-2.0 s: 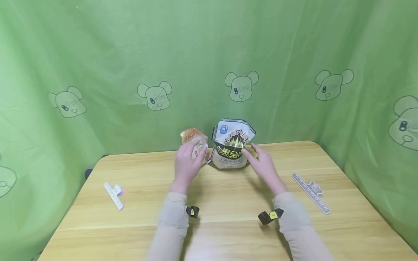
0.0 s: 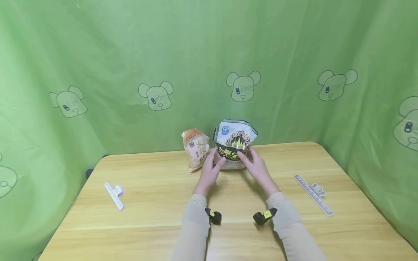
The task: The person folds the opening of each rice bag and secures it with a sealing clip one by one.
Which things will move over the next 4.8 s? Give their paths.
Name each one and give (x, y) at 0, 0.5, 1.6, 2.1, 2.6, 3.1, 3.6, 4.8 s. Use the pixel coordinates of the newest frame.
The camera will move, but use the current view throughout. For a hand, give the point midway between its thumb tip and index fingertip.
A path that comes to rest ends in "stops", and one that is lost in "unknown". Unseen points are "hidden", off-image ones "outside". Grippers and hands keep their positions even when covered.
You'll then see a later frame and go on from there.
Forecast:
large white and black rice bag: (233, 145) (234, 146) (237, 154) (241, 159) (246, 165) (252, 170) (256, 173) (257, 174)
left hand: (230, 151) (231, 153) (232, 161) (234, 167) (237, 172) (242, 178) (247, 183) (240, 178)

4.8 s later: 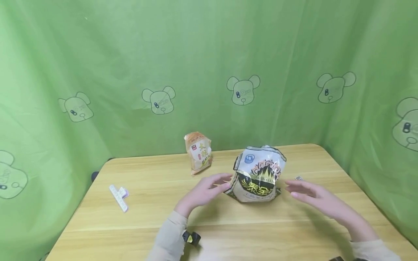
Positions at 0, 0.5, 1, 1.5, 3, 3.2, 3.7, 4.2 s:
left hand: (241, 179) (239, 168) (238, 158) (236, 153) (244, 153) stops
right hand: (298, 186) (305, 173) (298, 160) (285, 148) (268, 150) (268, 150) (270, 150) (272, 147)

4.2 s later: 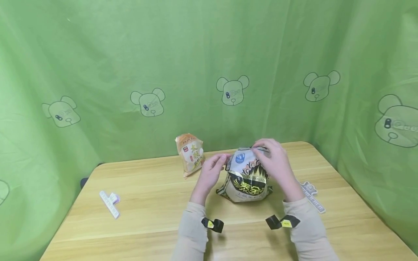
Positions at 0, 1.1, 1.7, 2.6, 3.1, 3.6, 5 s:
left hand: (238, 155) (243, 159) (245, 159) (251, 158) (252, 157) (250, 158) (241, 161)

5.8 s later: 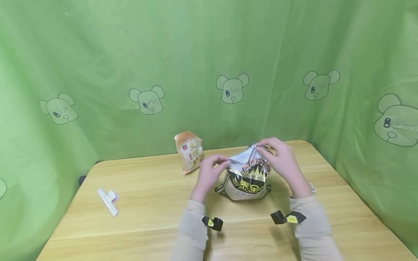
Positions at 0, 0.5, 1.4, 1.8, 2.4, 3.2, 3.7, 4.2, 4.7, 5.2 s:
small purple sealing clip: (108, 201) (108, 201) (108, 201) (108, 201) (108, 201) (108, 201) (108, 201) (108, 201) (119, 201) (120, 198)
left hand: (240, 160) (240, 161) (228, 155) (210, 151) (180, 154) (163, 162) (155, 173) (142, 181) (131, 188) (131, 189)

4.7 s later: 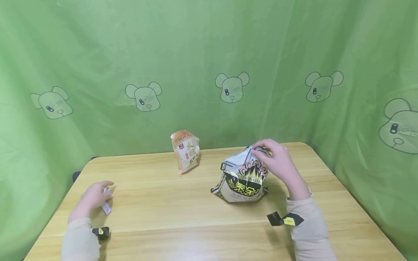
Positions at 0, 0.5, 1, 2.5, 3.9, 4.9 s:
small purple sealing clip: (105, 202) (106, 200) (110, 199) (117, 192) (125, 176) (142, 172)
left hand: (125, 187) (125, 188) (125, 189) (130, 184) (140, 170) (162, 167)

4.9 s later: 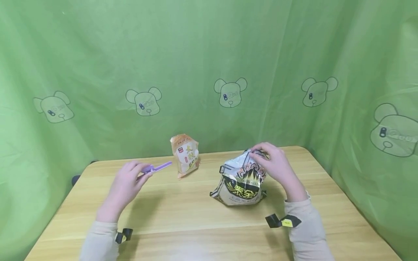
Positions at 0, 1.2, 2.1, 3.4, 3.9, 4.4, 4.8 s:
small purple sealing clip: (152, 170) (182, 156) (200, 156) (215, 164) (220, 166) (225, 165) (228, 163)
left hand: (162, 170) (188, 155) (207, 154) (221, 164) (226, 165) (229, 164) (232, 164)

